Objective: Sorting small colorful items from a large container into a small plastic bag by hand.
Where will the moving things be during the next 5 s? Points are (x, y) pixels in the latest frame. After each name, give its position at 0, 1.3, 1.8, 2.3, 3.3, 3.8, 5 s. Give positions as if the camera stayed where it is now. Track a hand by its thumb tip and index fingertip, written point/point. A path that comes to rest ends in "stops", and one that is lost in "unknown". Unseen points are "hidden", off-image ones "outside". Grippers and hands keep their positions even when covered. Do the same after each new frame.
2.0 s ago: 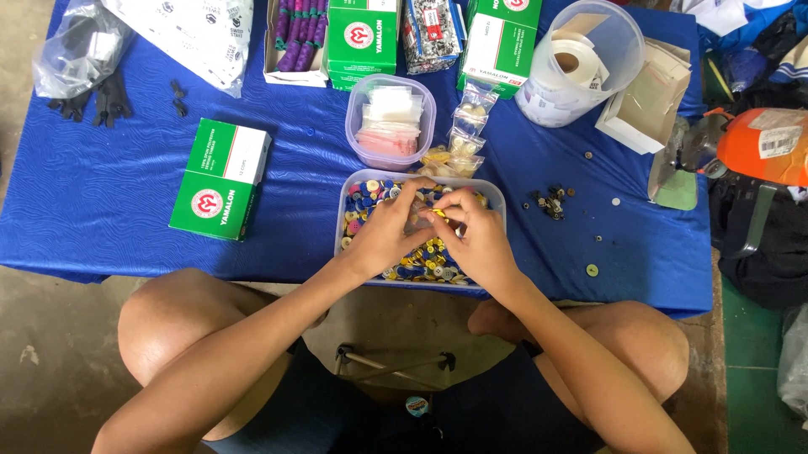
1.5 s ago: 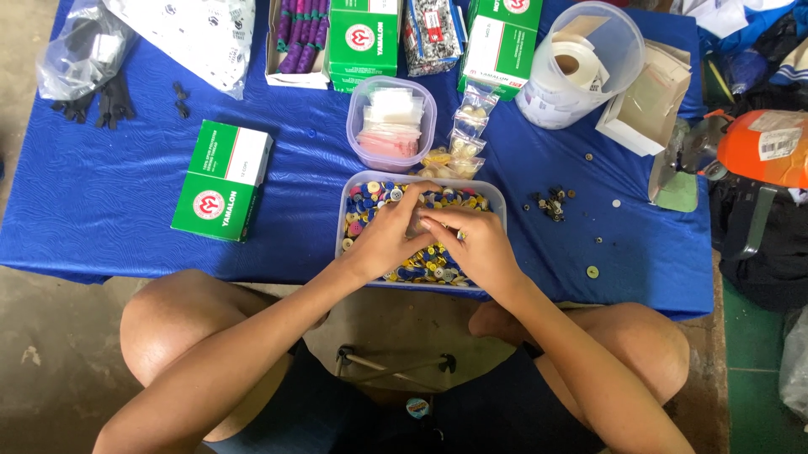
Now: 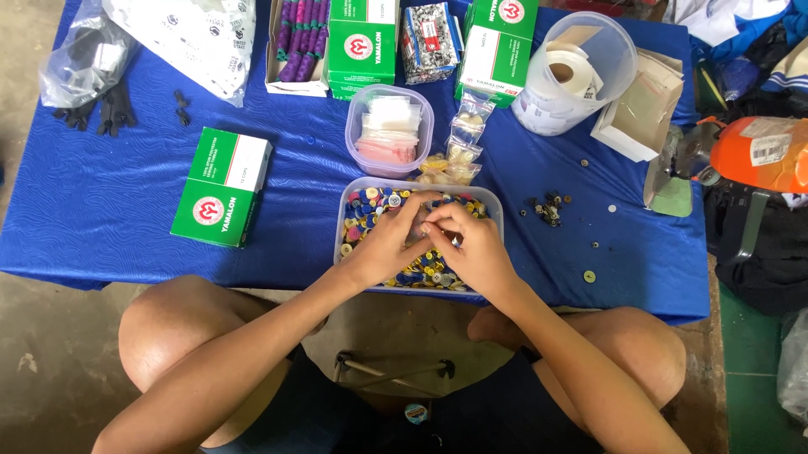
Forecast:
small clear plastic bag: (419, 226) (417, 228) (429, 224) (427, 216) (407, 205) (404, 197) (394, 215)
left hand: (434, 239)/(440, 199) (437, 241)/(441, 228) (438, 243)/(446, 234) (432, 224)/(431, 225) (412, 196)/(403, 187) (407, 184)/(400, 178) (403, 218)/(394, 218)
right hand: (428, 225)/(429, 222) (431, 229)/(427, 229) (442, 234)/(446, 236) (459, 203)/(457, 198) (446, 226)/(440, 212) (448, 227)/(437, 210) (415, 259)/(413, 240)

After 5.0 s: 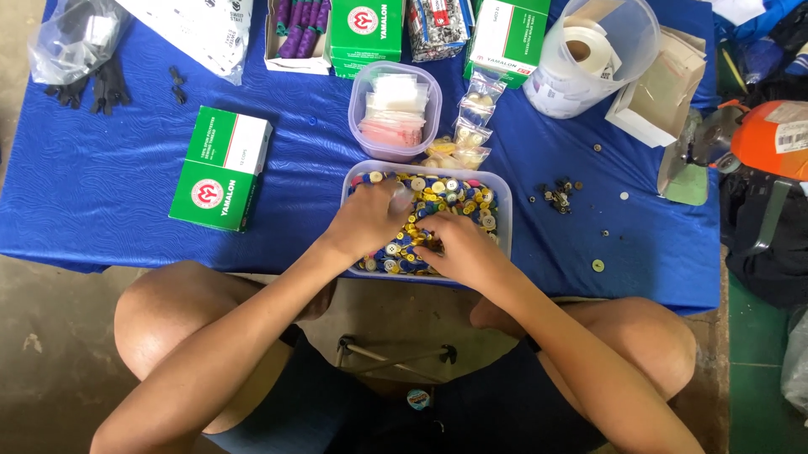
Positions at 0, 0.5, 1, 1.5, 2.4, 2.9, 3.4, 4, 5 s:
handful of yellow buttons: hidden (418, 229) (432, 216) (436, 212) (436, 209) (439, 206) (435, 208) (436, 200) (434, 211)
left hand: (409, 203)/(399, 202) (405, 210)/(405, 214) (419, 210)/(420, 205) (421, 213)/(426, 198) (426, 210)/(430, 197) (433, 209)/(436, 195) (425, 208)/(420, 204) (435, 197)/(432, 200) (438, 189)/(438, 191)
right hand: (421, 246)/(419, 226) (414, 236)/(414, 223) (437, 225)/(432, 210) (437, 224)/(433, 206) (433, 221)/(431, 205) (438, 217)/(433, 204) (431, 217)/(427, 197) (443, 203)/(436, 195) (463, 203)/(450, 195)

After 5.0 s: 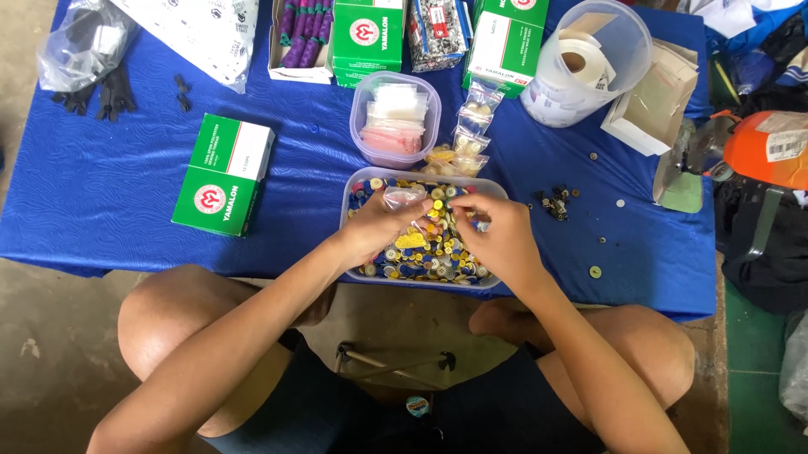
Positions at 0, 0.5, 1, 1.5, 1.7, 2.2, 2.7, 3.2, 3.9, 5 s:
small clear plastic bag: (403, 201) (411, 209) (413, 216) (409, 213) (408, 213) (421, 229) (393, 216) (409, 220) (405, 218) (400, 202)
handful of yellow buttons: (432, 217) (432, 221) (434, 236) (432, 235) (430, 234) (437, 236) (454, 217) hidden hidden (462, 219)
left hand: (437, 195)/(436, 197) (430, 212)/(440, 203) (431, 221)/(439, 218) (427, 217)/(427, 212) (429, 218)/(426, 213) (421, 231)/(430, 231) (387, 221)/(403, 216) (410, 220)/(414, 213) (403, 221)/(409, 213) (418, 201)/(424, 200)
right hand: (461, 208)/(448, 201) (446, 214)/(432, 203) (439, 212)/(427, 215) (429, 225)/(420, 217) (430, 222)/(418, 217) (432, 226)/(424, 217) (456, 205)/(440, 203) (443, 228)/(421, 221) (431, 223)/(427, 216) (434, 212)/(429, 210)

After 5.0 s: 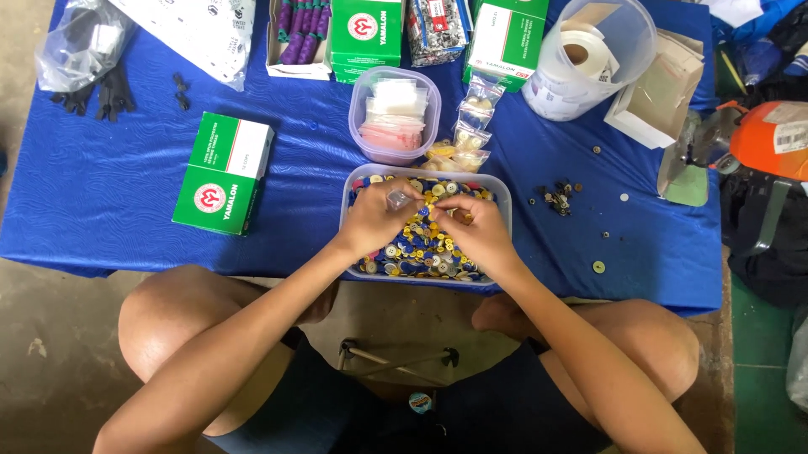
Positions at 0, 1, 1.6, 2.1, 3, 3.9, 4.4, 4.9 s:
small clear plastic bag: (399, 201) (405, 205) (406, 203) (400, 219) (397, 201) (418, 221) (417, 212) (424, 221)
handful of yellow buttons: (462, 217) (450, 228) (449, 222) (444, 228) hidden (443, 236) (449, 222) (456, 206)
left hand: (418, 199)/(423, 197) (429, 201)/(440, 196) (430, 195)/(438, 197) (403, 218)/(407, 212) (418, 204)/(423, 201) (438, 223)/(437, 219) (438, 211)/(427, 197) (455, 241)/(440, 211)
right hand: (434, 209)/(429, 208) (441, 211)/(438, 212) (447, 196)/(434, 206) (433, 224)/(423, 215) (428, 214)/(424, 214) (432, 209)/(431, 219) (459, 220)/(442, 226) (459, 219)/(437, 194)

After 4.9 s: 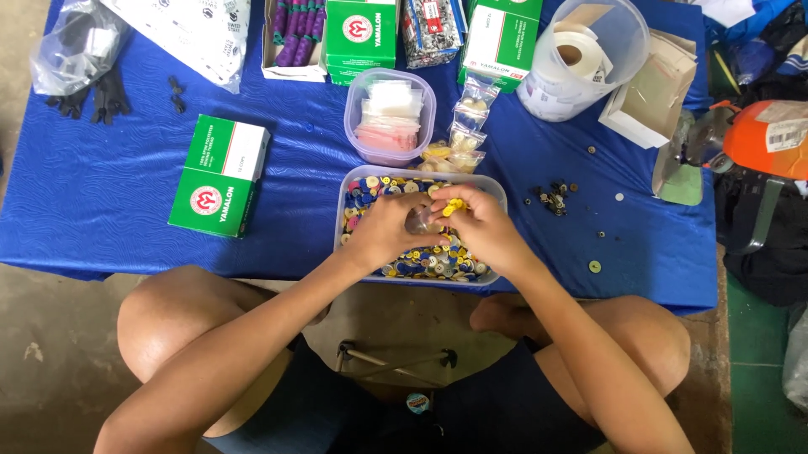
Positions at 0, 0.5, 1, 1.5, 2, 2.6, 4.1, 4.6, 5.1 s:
small clear plastic bag: (420, 222) (423, 219) (422, 214) (426, 216) (424, 216) (382, 165) (400, 196) stops
left hand: (451, 241)/(436, 212) (445, 234)/(434, 209) (438, 227)/(428, 201) (442, 231)/(432, 203) (446, 232)/(438, 203) (390, 157)/(392, 156) (415, 197)/(423, 198) (408, 196)/(419, 198) (417, 207)/(425, 212)
right hand: (455, 219)/(433, 195) (446, 213)/(434, 191) (449, 214)/(427, 193) (452, 214)/(431, 194) (442, 204)/(434, 194) (429, 225)/(424, 214) (437, 211)/(433, 204) (433, 214)/(418, 199) (432, 215)/(427, 212)

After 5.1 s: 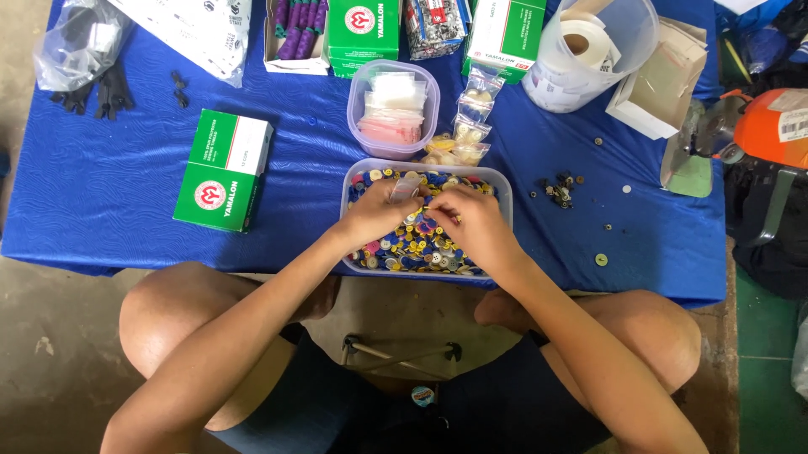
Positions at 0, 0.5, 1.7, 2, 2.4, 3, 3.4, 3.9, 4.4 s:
small clear plastic bag: (404, 189) (400, 185) (413, 217) (417, 217) (407, 204) (399, 196) (394, 192) (409, 224) (403, 212)
yellow button: hidden hidden (436, 213) (435, 217) (431, 216) (430, 204) (429, 194) (430, 227) (435, 222)
left hand: (420, 200)/(428, 205) (413, 188)/(423, 189) (407, 221)/(418, 214) (410, 220)/(417, 214) (415, 207)/(419, 210) (428, 205)/(423, 213) (428, 203)/(422, 211) (416, 242)/(414, 226) (404, 215)/(408, 213)
right hand: (435, 207)/(430, 205) (434, 210)/(434, 206) (441, 213)/(439, 209) (442, 214)/(440, 210) (436, 217)/(435, 209) (425, 216)/(428, 197) (429, 204)/(433, 192) (432, 234)/(425, 223) (437, 222)/(433, 213)

